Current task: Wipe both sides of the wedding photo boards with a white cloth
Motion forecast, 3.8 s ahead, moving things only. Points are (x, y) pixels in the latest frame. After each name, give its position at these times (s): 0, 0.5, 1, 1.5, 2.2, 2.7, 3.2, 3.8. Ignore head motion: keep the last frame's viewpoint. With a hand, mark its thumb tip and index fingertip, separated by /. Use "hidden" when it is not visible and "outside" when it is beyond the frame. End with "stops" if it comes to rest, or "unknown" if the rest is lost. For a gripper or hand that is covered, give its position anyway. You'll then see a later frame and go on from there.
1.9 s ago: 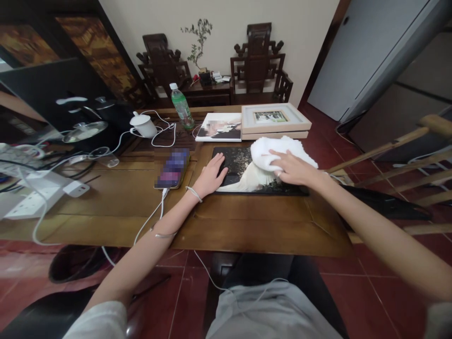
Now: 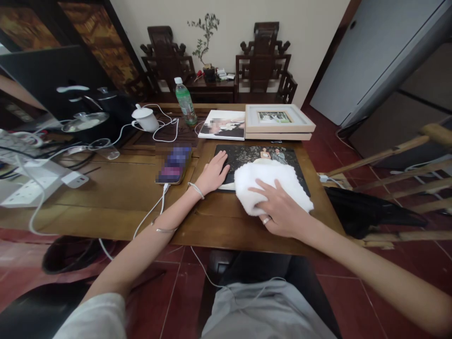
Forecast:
white cloth: (270, 186) (259, 148) (257, 179) (248, 159) (263, 149) (256, 145) (280, 166) (295, 159)
left hand: (228, 166)/(230, 156) (225, 164)/(228, 154) (225, 164)/(229, 155) (221, 153)/(225, 144) (228, 166)/(232, 157) stops
right hand: (265, 213)/(252, 213) (247, 160)/(240, 156) (251, 200)/(238, 199) (235, 178)/(226, 177) (253, 156)/(246, 157) (250, 149)/(242, 152) (273, 188)/(263, 187) (286, 174)/(277, 173)

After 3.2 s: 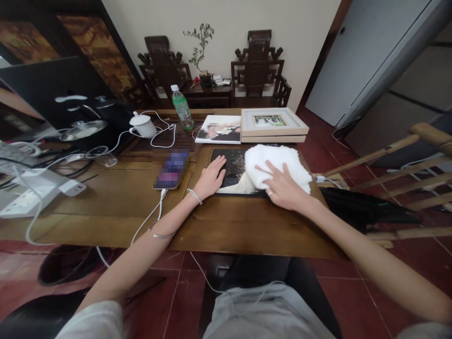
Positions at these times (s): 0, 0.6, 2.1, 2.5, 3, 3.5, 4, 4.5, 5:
white cloth: (276, 168) (291, 160) (281, 175) (281, 173) (277, 152) (275, 180) (252, 147) (258, 189) (245, 155)
left hand: (224, 170)/(229, 160) (225, 170)/(229, 160) (225, 170)/(229, 161) (225, 170)/(228, 161) (225, 170)/(229, 160) (225, 170)/(229, 159) (223, 169)/(228, 159) (224, 170)/(228, 159) (220, 160)/(225, 151)
right hand: (270, 190)/(260, 189) (282, 176)/(273, 175) (279, 197)/(270, 200) (278, 188)/(269, 191) (272, 161)/(266, 165) (269, 201)/(258, 204) (242, 157)/(238, 159) (245, 215)/(238, 214) (230, 171)/(225, 170)

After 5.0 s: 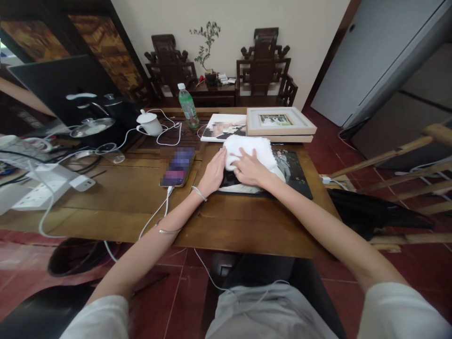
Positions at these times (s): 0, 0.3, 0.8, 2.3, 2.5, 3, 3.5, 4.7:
white cloth: (251, 154) (253, 180) (258, 148) (289, 152) (288, 153) (287, 179) (269, 160) (274, 187)
left hand: (225, 158)/(230, 150) (228, 159)/(231, 151) (234, 169)/(236, 161) (230, 167)/(234, 156) stops
right hand: (235, 170)/(230, 169) (250, 202)/(243, 206) (249, 154)/(243, 159) (283, 165)/(277, 170) (282, 170)/(273, 170) (280, 202)/(268, 201) (267, 182)/(250, 179) (274, 212)/(255, 208)

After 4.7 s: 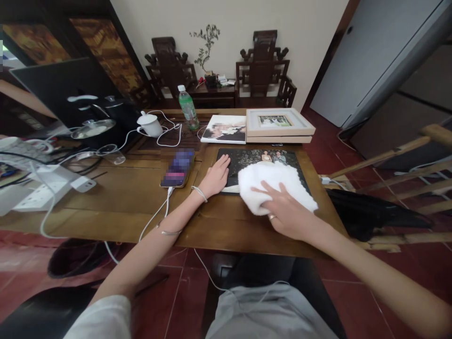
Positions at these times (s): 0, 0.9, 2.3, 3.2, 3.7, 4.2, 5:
white cloth: (273, 187) (253, 184) (293, 160) (287, 152) (295, 183) (286, 149) (266, 161)
left hand: (227, 169)/(232, 160) (224, 158)/(228, 151) (232, 172)/(236, 163) stops
right hand: (274, 212)/(255, 209) (256, 210)/(238, 212) (288, 175)/(277, 174) (284, 168)/(272, 167) (298, 203)/(285, 204) (285, 161)/(274, 160) (265, 171)/(256, 175)

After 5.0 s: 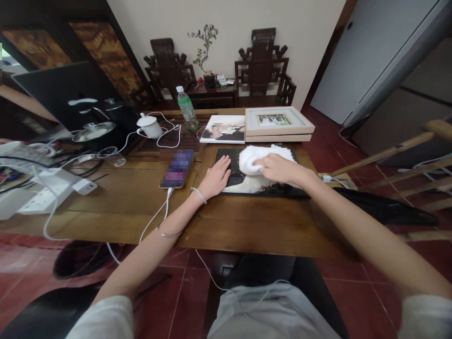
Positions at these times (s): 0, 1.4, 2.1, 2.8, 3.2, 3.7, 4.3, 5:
white cloth: (266, 160) (255, 153) (260, 152) (273, 166) (241, 147) (279, 147) (294, 180) (294, 178)
right hand: (264, 170)/(256, 174) (248, 171)/(237, 166) (249, 164)/(241, 160) (278, 175)/(267, 180) (237, 150)/(230, 153) (276, 153)/(266, 155) (295, 201)/(284, 205) (291, 205)/(280, 206)

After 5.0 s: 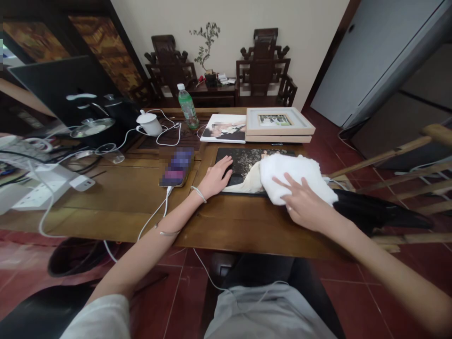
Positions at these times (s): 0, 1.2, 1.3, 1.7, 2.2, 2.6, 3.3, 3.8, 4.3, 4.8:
white cloth: (295, 179) (281, 188) (278, 181) (263, 149) (267, 193) (259, 156) (303, 184) (246, 149) (296, 160) (278, 167)
left hand: (231, 170)/(236, 162) (231, 171)/(235, 162) (231, 170)/(235, 162) (231, 171)/(235, 161) (231, 171)/(236, 162) (227, 160)/(232, 153) (232, 171)/(235, 162) (232, 171)/(235, 164) (232, 171)/(235, 162) (214, 153)/(214, 146)
right hand: (291, 205)/(280, 207) (274, 209)/(263, 210) (271, 197)/(262, 200) (254, 160)/(246, 159) (260, 215)/(248, 214) (248, 170)/(238, 168) (297, 203)/(285, 204) (235, 156)/(226, 155) (283, 173)/(274, 170) (264, 181)/(255, 178)

